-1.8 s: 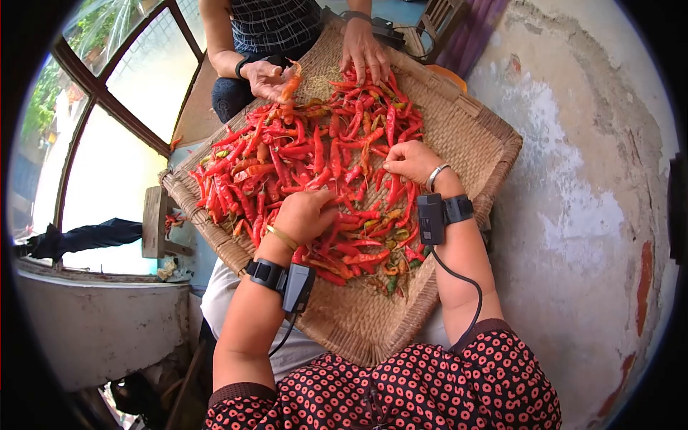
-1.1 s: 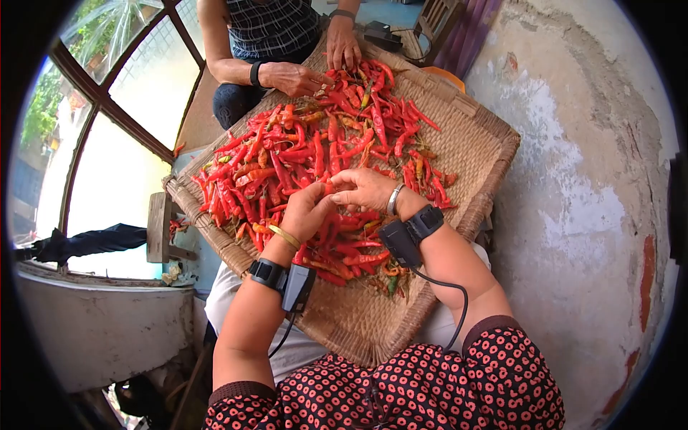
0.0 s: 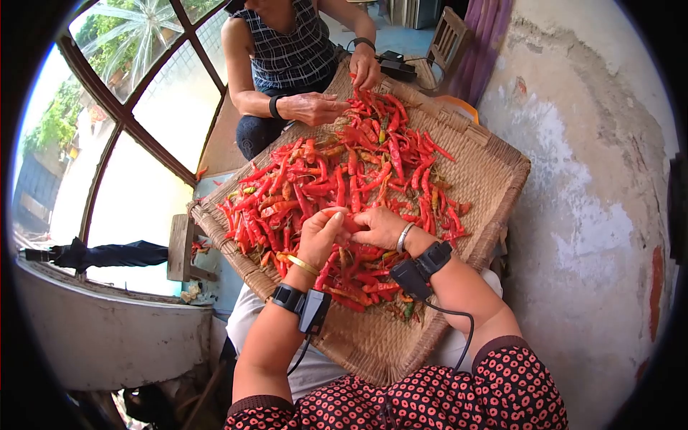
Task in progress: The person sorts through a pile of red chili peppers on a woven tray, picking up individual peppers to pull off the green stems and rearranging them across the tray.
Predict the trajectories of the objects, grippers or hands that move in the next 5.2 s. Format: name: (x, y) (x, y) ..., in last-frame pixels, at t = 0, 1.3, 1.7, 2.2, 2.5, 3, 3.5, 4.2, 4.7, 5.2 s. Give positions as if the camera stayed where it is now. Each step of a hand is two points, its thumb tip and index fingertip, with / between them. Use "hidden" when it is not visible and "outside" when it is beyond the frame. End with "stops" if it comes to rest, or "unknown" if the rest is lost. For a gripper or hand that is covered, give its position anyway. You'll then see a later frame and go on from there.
left hand: (337, 213)/(346, 210) (372, 271)/(374, 258) (351, 231)/(347, 229) (351, 234)/(348, 229) (349, 232)/(347, 226) (334, 244)/(325, 233) (338, 243)/(334, 239) (334, 249)/(322, 246) (344, 249)/(338, 245) (346, 230)/(347, 225)
right hand: (353, 240)/(356, 232) (394, 218)/(390, 214) (411, 181)/(416, 174) (361, 227)/(371, 220) (373, 201)/(385, 204) (375, 229)/(378, 217) (384, 214)/(389, 206) (370, 239)/(372, 221) (369, 246)/(376, 239) (341, 249)/(339, 232)

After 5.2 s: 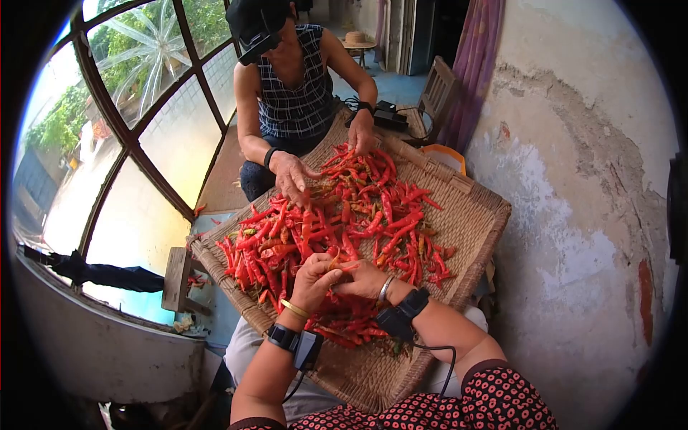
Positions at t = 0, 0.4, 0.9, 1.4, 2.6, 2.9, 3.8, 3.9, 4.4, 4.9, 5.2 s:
wrinkled orange chili pepper: hidden hidden hidden (341, 259) (380, 251) stops
left hand: (339, 273)/(339, 268) (327, 261)/(335, 262) (315, 253)/(327, 259) (320, 253)/(329, 257) (340, 277)/(342, 274) (334, 265)/(335, 264) (345, 294)/(347, 282) (344, 295)/(346, 285) (338, 267)/(338, 267) (339, 271)/(337, 267) (326, 266)/(322, 262)
right hand: (333, 289)/(332, 274) (341, 281)/(338, 274) (392, 215)/(392, 211) (352, 277)/(359, 282) (423, 193)/(416, 187) (367, 245)/(365, 240) (362, 267)/(364, 262) (361, 279)/(362, 270) (401, 209)/(397, 211) (362, 264)/(370, 266) (399, 213)/(396, 213)

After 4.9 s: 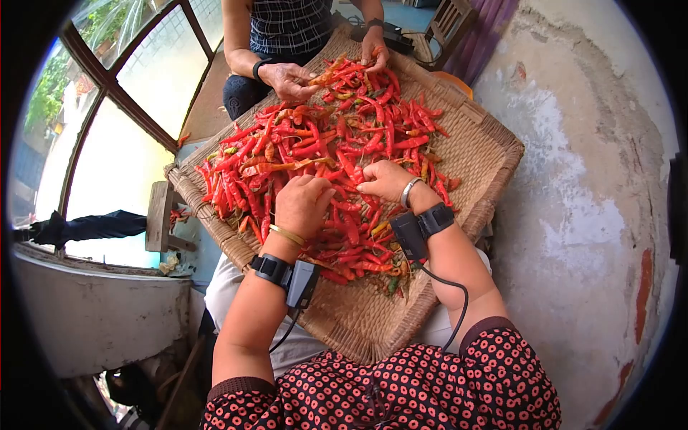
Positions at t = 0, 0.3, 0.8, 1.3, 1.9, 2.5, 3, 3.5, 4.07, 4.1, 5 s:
pointed orange-red chili pepper: hidden hidden hidden hidden hidden (327, 166) (325, 165) (348, 175) hidden hidden hidden
left hand: (331, 193)/(329, 188) (316, 188)/(312, 183) (328, 198)/(329, 187) (324, 198)/(312, 188) (338, 199)/(335, 190) (328, 183)/(327, 180) (329, 181)/(328, 181) (340, 186)/(338, 181) (313, 190)/(301, 173) (314, 192)/(302, 174) (333, 204)/(334, 199)
right hand: (358, 186)/(368, 189) (405, 131)/(401, 131) (344, 197)/(343, 187) (360, 170)/(367, 164) (392, 136)/(390, 135) (338, 192)/(335, 193) (396, 127)/(389, 134) (355, 187)/(362, 194) (353, 210)/(359, 201) (354, 209)/(361, 200) (370, 230)/(368, 220)

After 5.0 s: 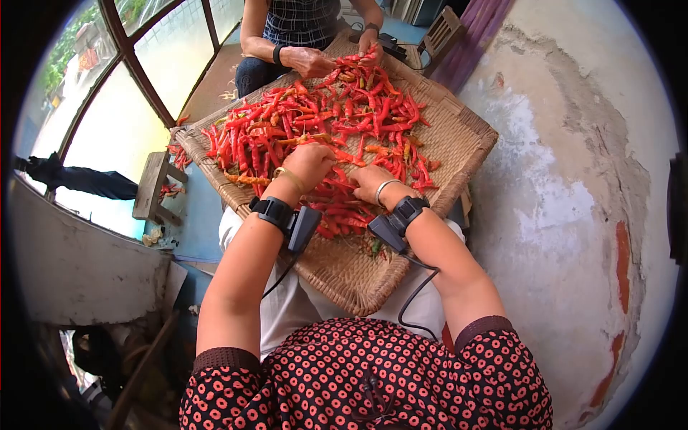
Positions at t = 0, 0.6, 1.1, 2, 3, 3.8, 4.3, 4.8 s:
left hand: (328, 161)/(329, 158) (343, 172)/(340, 170) (342, 178)/(337, 177) (343, 185)/(335, 182) (356, 189)/(358, 183) (315, 158)/(315, 138) (328, 142)/(324, 136) (333, 142)/(337, 143)
right hand: (357, 191)/(356, 184) (370, 163)/(368, 156) (380, 147)/(383, 147) (375, 160)/(373, 158) (341, 164)/(342, 173) (371, 158)/(377, 152) (365, 157)/(368, 163) (342, 161)/(344, 168)

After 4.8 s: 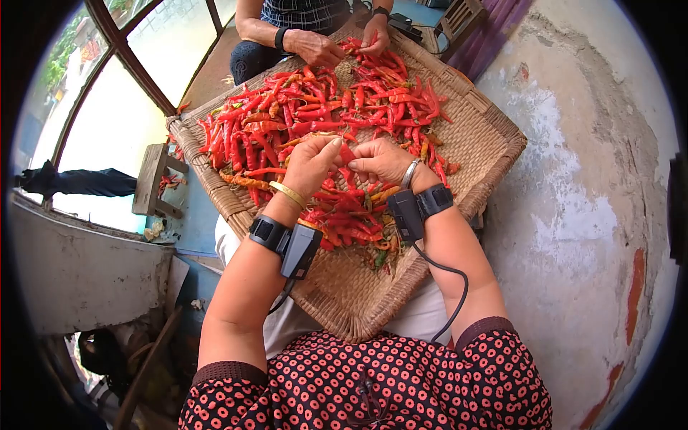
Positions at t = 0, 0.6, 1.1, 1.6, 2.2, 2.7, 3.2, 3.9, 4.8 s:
small orange chili pepper: hidden hidden hidden hidden hidden hidden hidden (341, 152) (345, 139)
left hand: (338, 142)/(344, 141) (316, 168)/(317, 167) (317, 144)/(315, 140) (324, 163)/(317, 154) (316, 144)/(314, 139) (324, 143)/(325, 141) (325, 152)/(321, 147) (324, 157)/(321, 154) (337, 143)/(337, 148)
right hand: (349, 164)/(351, 171) (343, 172)/(343, 163) (367, 146)/(369, 153) (346, 161)/(351, 151) (354, 153)/(360, 154) (377, 129)/(375, 122) (383, 129)/(382, 134) (355, 176)/(360, 169) (364, 135)/(360, 134)

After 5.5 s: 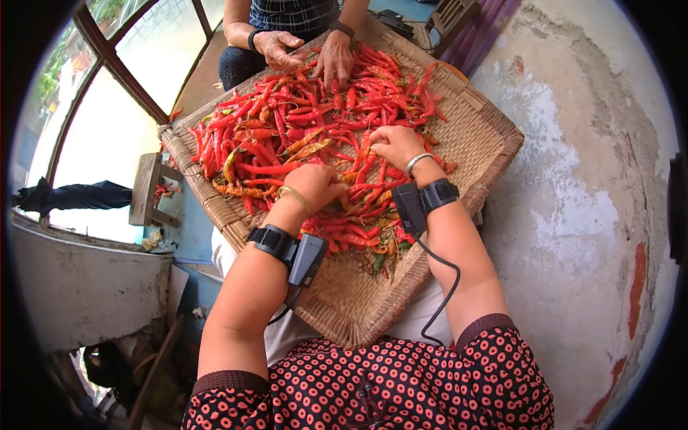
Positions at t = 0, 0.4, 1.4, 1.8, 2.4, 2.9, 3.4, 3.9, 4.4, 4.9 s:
small yellow-green chili pepper: hidden hidden hidden hidden (325, 152) (327, 156) (330, 160) (332, 163) (343, 145) (355, 145)
plump red chili pepper: hidden hidden hidden hidden hidden (328, 146) (367, 135) hidden hidden hidden
left hand: (343, 190)/(334, 188) (341, 186)/(332, 184) (329, 156)/(323, 154) (292, 164)/(283, 155) (326, 179)/(328, 172) (323, 147)/(321, 139) (323, 152)/(320, 141) (321, 174)/(317, 171) (331, 161)/(326, 157) (349, 171)/(344, 170)
right hand: (375, 145)/(372, 132) (375, 173)/(368, 169) (361, 158)/(360, 156) (338, 171)/(335, 154) (370, 166)/(366, 155) (340, 152)/(339, 148) (359, 144)/(360, 148) (380, 166)/(387, 161) (397, 112)/(388, 107) (349, 155)/(351, 159)

